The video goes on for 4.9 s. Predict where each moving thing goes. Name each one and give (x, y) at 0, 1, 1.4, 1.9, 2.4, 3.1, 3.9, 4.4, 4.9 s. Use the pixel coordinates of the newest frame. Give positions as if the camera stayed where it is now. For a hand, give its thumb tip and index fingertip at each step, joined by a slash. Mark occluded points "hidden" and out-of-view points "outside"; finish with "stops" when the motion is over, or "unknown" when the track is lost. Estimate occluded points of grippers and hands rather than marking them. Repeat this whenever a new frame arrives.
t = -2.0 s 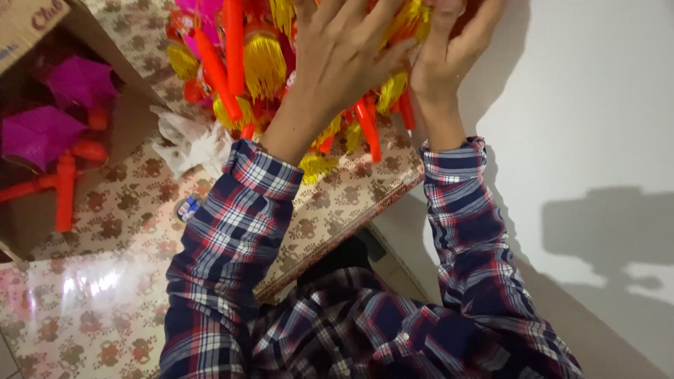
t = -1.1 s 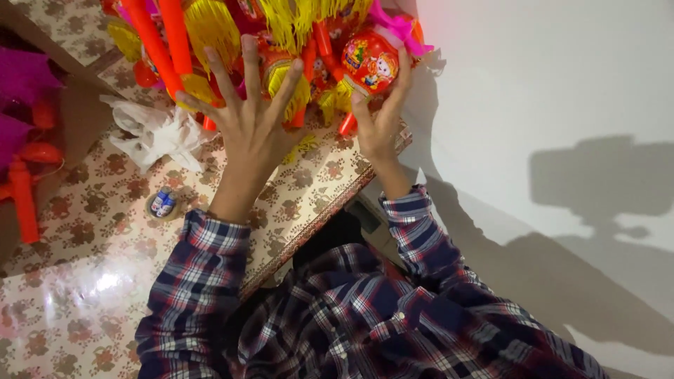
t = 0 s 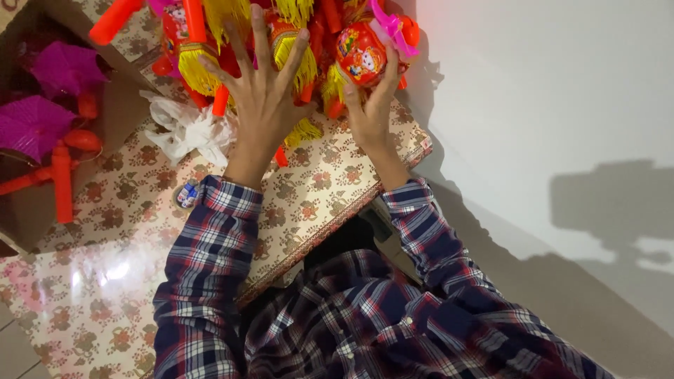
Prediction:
red lantern with pink top and yellow tassel: (362, 53) (386, 67) (356, 100) stops
red lantern with pink top: (28, 128) (28, 128) (28, 128) hidden hidden (75, 212) (10, 255) outside outside
orange-red plastic handle tube: (62, 186) (62, 186) (62, 186) (62, 186) (70, 178) (77, 163) (163, 122) (165, 157) (169, 179)
small orange-red handle cap: hidden hidden hidden hidden hidden hidden (128, 157) (136, 191) (129, 209)
left hand: (321, 102)/(301, 30) (321, 122)/(290, 74) (195, 168)/(153, 131) (77, 201)/(15, 189) (47, 215)/(71, 204) (145, 223)/(1, 201) (55, 259)/(11, 219) (155, 186)/(128, 185) (128, 202)/(126, 204)
right hand: (352, 82)/(387, 47) (389, 94)/(418, 70) (300, 122)/(300, 103) (104, 184)/(103, 166) (81, 170)/(38, 146) (30, 174)/(15, 186) (155, 116)/(146, 127) (161, 148)/(143, 165) (155, 173)/(162, 171)

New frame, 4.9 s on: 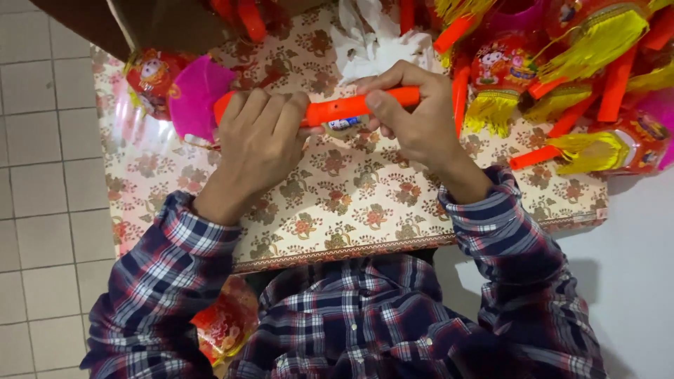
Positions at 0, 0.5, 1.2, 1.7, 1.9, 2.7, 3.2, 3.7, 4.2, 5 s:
orange-red plastic handle tube: (363, 104) (352, 98) (347, 110) (346, 108) (353, 106) (371, 88) (293, 156) (310, 148) (319, 143) (320, 148)
small orange-red handle cap: (310, 114) (301, 110) (298, 114) (300, 114) (302, 113) (301, 100) (305, 102) (310, 106) stops
blue and white battery: (343, 122) (343, 122) (343, 122) (343, 122) (343, 122) (343, 122) (343, 122) (340, 115) (367, 140) (365, 136)
blue and white battery: (345, 126) (345, 126) (345, 126) (345, 126) (345, 126) (345, 126) (344, 125) (342, 125) (374, 146) (385, 144)
left hand: (308, 104)/(300, 102) (298, 105)/(305, 89) (294, 111)/(300, 94) (315, 117)/(302, 96) (311, 125)/(293, 103) (305, 107)/(291, 87) (311, 169)/(318, 128) (313, 168)/(326, 128) (320, 154)/(330, 122) (321, 162)/(338, 125)
right hand: (368, 92)/(364, 91) (386, 84)/(357, 79) (353, 113)/(353, 97) (351, 119)/(342, 95) (353, 114)/(351, 96) (364, 100)/(372, 72) (328, 164)/(318, 135) (341, 115)/(345, 107) (376, 155)/(383, 139) (370, 152)/(405, 141)

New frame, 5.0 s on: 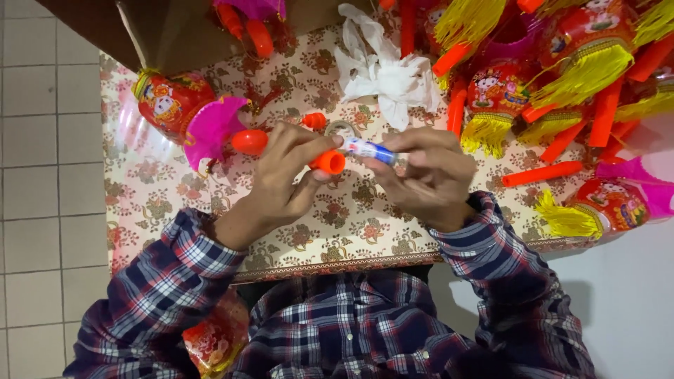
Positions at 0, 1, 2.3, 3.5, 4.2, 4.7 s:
orange-red plastic handle tube: (324, 161) (326, 171) (290, 98) (330, 125) (334, 147) (335, 147)
blue and white battery: (369, 151) (375, 168) (352, 149) (380, 104) (379, 130) (382, 135)
blue and white battery: (388, 159) (383, 173) (356, 154) (399, 113) (383, 134) (398, 137)
left hand: (325, 175)/(342, 140) (337, 173)/(335, 153) (315, 127)/(338, 121) (329, 138)/(320, 93) (333, 156)/(343, 132) (339, 159)/(346, 137)
right hand: (373, 166)/(408, 157) (392, 175)/(406, 173) (340, 129)/(320, 128) (381, 106)/(363, 93) (380, 132)/(383, 95) (349, 140)/(361, 129)

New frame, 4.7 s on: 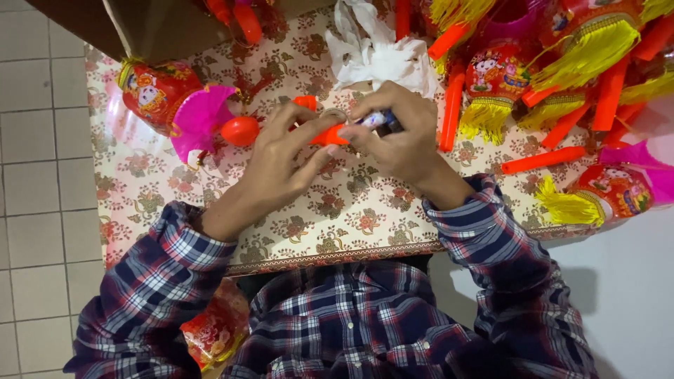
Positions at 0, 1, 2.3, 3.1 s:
orange-red plastic handle tube: (326, 135) (311, 128) (325, 141) (415, 85)
blue and white battery: (372, 121) (331, 124) hidden hidden
blue and white battery: (391, 123) (374, 120) (356, 141) (444, 45)
left hand: (331, 148)/(337, 124) (324, 138)/(331, 110) (335, 149)/(340, 126) (300, 117)/(304, 74)
right hand: (340, 128)/(352, 115) (357, 126)/(322, 127) (340, 156)/(364, 131) (448, 56)/(428, 45)

